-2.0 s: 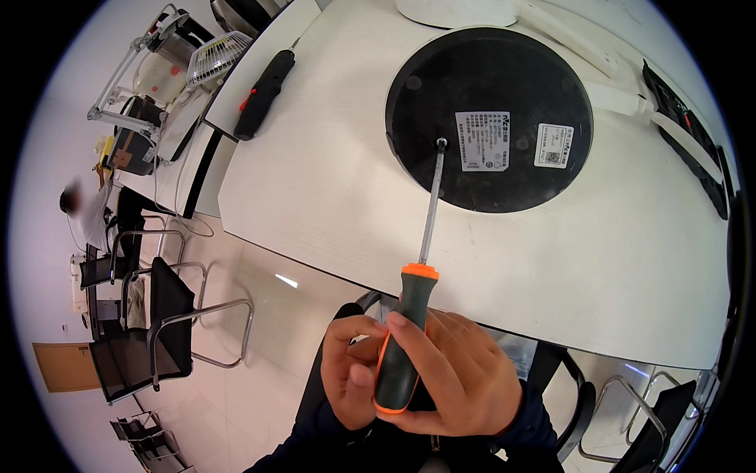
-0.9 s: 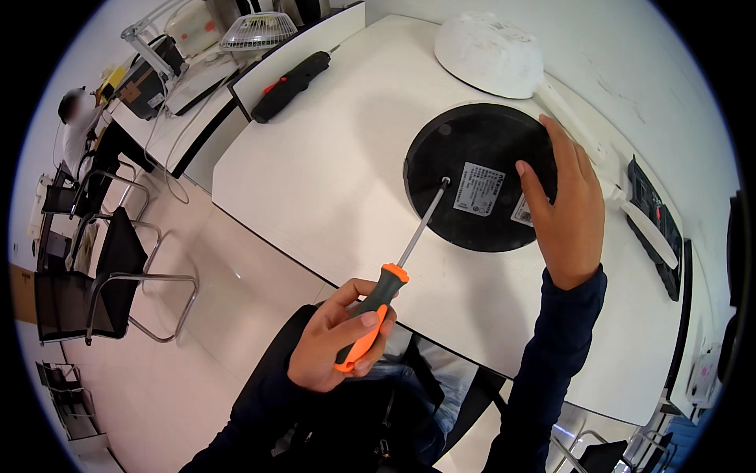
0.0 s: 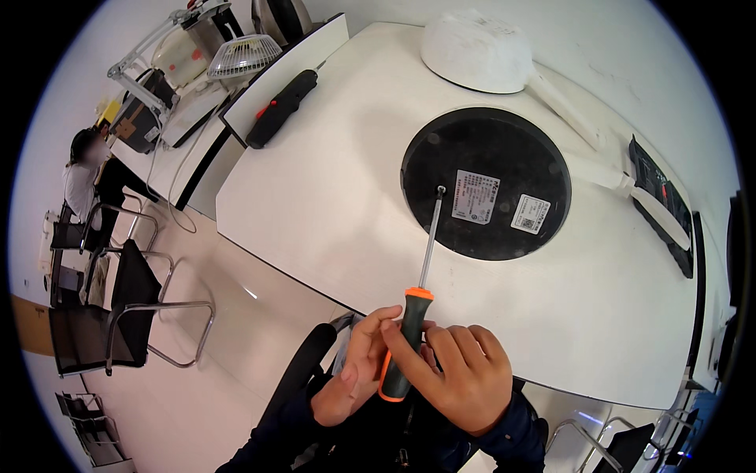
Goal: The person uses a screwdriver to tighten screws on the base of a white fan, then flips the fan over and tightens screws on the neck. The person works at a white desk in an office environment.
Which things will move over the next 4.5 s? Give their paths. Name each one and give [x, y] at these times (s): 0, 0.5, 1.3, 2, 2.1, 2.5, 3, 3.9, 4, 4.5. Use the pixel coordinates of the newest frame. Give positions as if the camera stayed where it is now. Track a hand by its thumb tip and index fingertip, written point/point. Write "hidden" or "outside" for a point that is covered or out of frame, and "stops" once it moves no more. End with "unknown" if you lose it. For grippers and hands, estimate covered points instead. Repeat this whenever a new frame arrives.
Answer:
orange and gray screwdriver: [417, 302] [430, 305] [487, 387] [501, 396] [495, 393] [525, 393] [491, 386] [501, 392] stops
white desk lamp with round black-bottomed base: [486, 183] [482, 181] [489, 236] [494, 244] [484, 242] [481, 244] [475, 242] [476, 236] stops
left hand: [351, 361]/[398, 301] [422, 159]/[414, 137] [434, 239]/[407, 234] [440, 260]/[408, 250] [437, 262]/[403, 255] [436, 282]/[402, 274] [489, 395]/[504, 385] [419, 312]/[394, 243] stops
right hand: [434, 348]/[400, 323] [426, 338]/[422, 320] [456, 450]/[492, 408] [495, 466]/[521, 414] [503, 468]/[525, 412] [557, 438]/[549, 396] outside/[541, 414] [508, 465]/[546, 428] [524, 463]/[555, 428] [518, 455]/[556, 421]

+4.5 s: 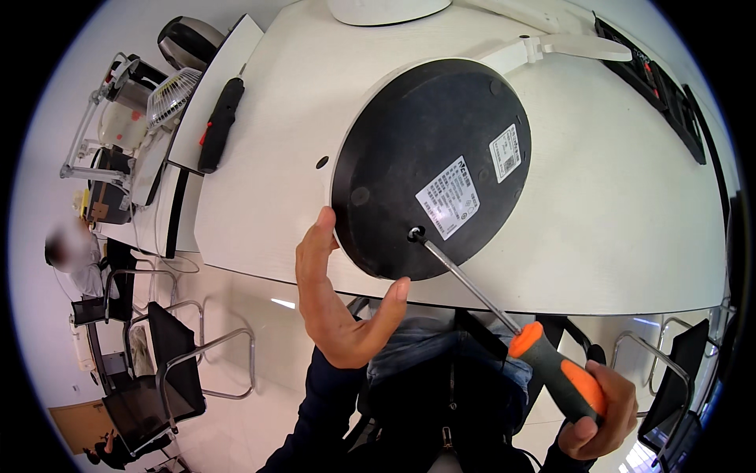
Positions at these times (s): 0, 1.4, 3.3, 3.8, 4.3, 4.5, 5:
orange and gray screwdriver: [528, 343] [530, 340] hidden hidden [585, 287] [580, 311] [548, 343]
white desk lamp with round black-bottomed base: [431, 169] [430, 170] [462, 175] [467, 171] [463, 183] [441, 171] [435, 174]
left hand: [398, 278]/[321, 217] [391, 276]/[319, 222] [440, 262]/[363, 204] [445, 260]/[362, 198] [424, 279]/[368, 212] [422, 279]/[355, 212] [404, 289]/[332, 228]
right hand: [561, 421]/[602, 363] [538, 434]/[604, 366] unknown

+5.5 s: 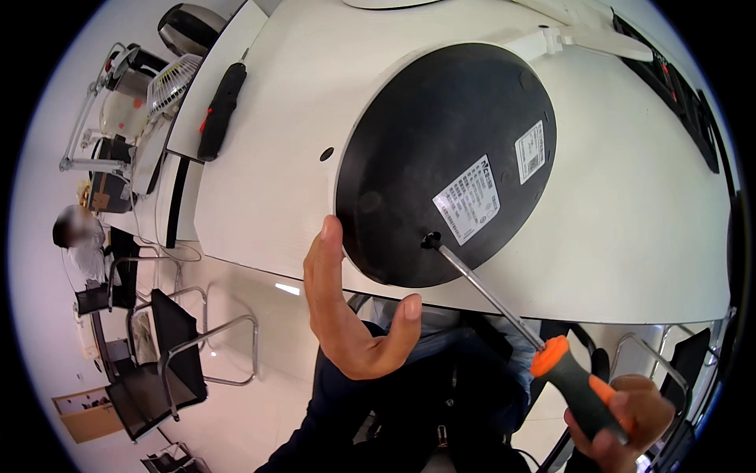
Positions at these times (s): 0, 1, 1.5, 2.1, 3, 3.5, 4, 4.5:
orange and gray screwdriver: [552, 358] [545, 358] [536, 378] [535, 374] [532, 360] [522, 354] [551, 363] [507, 363]
white desk lamp with round black-bottomed base: [445, 164] [466, 166] [462, 169] [476, 169] [448, 172] [455, 172] [465, 160] [430, 157]
left hand: [407, 291]/[321, 229] [416, 296]/[307, 223] [411, 305]/[304, 228] [408, 297]/[304, 224] [416, 296]/[308, 221] [406, 301]/[305, 224] [380, 286]/[294, 225] [375, 313]/[278, 223]
right hand: [579, 433]/[616, 421] [571, 428]/[611, 424] [556, 458]/outside [566, 413]/[571, 446] [531, 424]/[574, 399] [543, 396]/[559, 355] [590, 382]/[571, 399] [557, 393]/[556, 373]

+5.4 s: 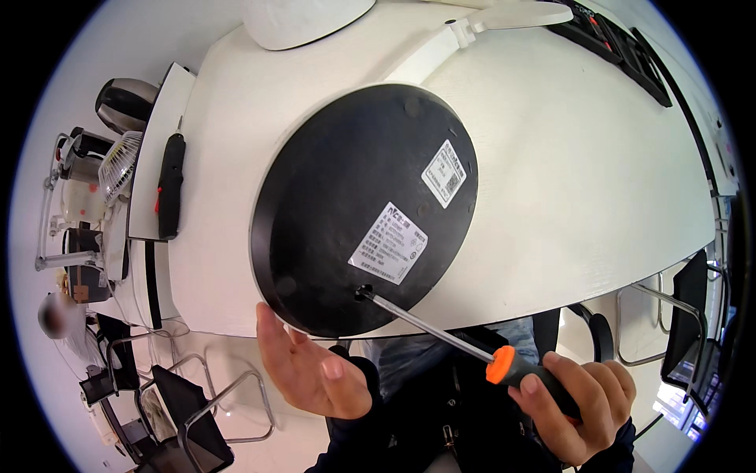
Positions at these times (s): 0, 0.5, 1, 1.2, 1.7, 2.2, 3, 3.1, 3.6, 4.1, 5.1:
orange and gray screwdriver: [502, 365] [461, 356] [587, 300] [615, 281] [508, 333] [453, 334] [503, 310] [507, 318] [477, 346] [495, 392] [539, 446]
left hand: [320, 358]/[244, 310] [310, 330]/[248, 304] [312, 318]/[251, 297] [311, 320]/[258, 295] [339, 418]/[359, 396] [473, 397]/[447, 395] [487, 398]/[474, 388] [481, 397]/[471, 383] [483, 401]/[471, 362] [484, 434]/[489, 398] [463, 466]/[472, 433]
right hand: [523, 393]/[529, 382] [475, 394]/[488, 354] [565, 327]/[571, 322] [588, 301]/[586, 300] [502, 359]/[492, 306] [465, 359]/[432, 309] [512, 331]/[490, 282] [510, 340]/[495, 288] [477, 371]/[469, 325] [551, 380]/[555, 380] [505, 462]/[509, 457]

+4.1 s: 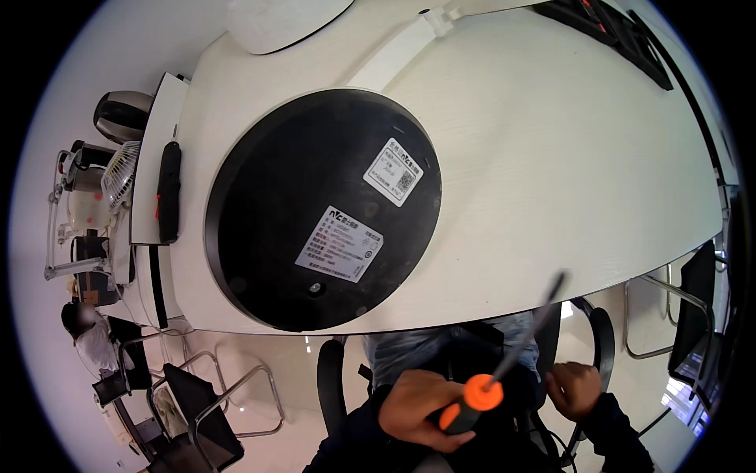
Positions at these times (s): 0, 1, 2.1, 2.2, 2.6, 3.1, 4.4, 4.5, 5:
orange and gray screwdriver: [483, 391] [519, 453] [523, 454] [525, 453] [532, 447] [563, 414] [491, 377] [470, 374] [551, 341]
left hand: [471, 433]/[476, 397] [443, 465]/[451, 434] [455, 463]/[466, 431] [457, 462]/[467, 430] [464, 461]/[473, 427] [497, 438]/[504, 404] [474, 426]/[471, 396] [475, 421]/[469, 391] [409, 385]/[389, 363]
right hand: [548, 379]/[553, 379] [502, 459]/[507, 454] [490, 456]/[492, 451] [490, 456]/[492, 451] [492, 458]/[493, 453] [503, 453]/[503, 448] [558, 394]/[557, 383] [518, 402]/[508, 362] [507, 368]/[484, 352]

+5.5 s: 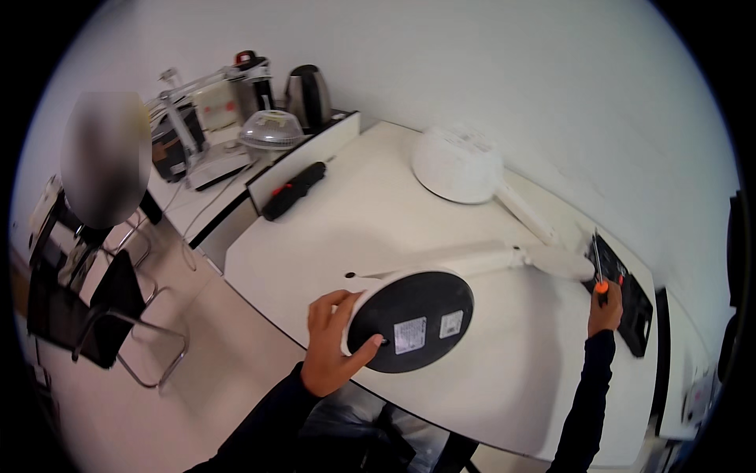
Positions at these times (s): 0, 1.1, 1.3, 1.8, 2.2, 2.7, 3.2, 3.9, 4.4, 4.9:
orange and gray screwdriver: [601, 285] [617, 273] [621, 283] [606, 344] [584, 345] [555, 326] [538, 311] [563, 223] [516, 198] [522, 211]
white desk lamp with round black-bottomed base: [410, 319] [365, 280] [353, 275] [335, 265] [344, 248] [354, 222] [361, 207] [365, 202] stops
left hand: [379, 339]/[365, 297] [325, 297]/[326, 276] [309, 288]/[314, 273] [295, 281]/[301, 263] [301, 260]/[307, 243] [312, 228]/[317, 217] [321, 210]/[324, 204] [334, 283]/[332, 270] [298, 285]/[292, 280] [354, 250]/[355, 217]
right hand: [603, 293]/[606, 280] [621, 270]/[621, 255] [623, 275]/[625, 258] [605, 334]/[613, 310] [581, 333]/[589, 317] [554, 320]/[559, 305] [540, 306]/[545, 293] [555, 228]/[555, 213] [520, 214]/[525, 195] [518, 220]/[525, 203]

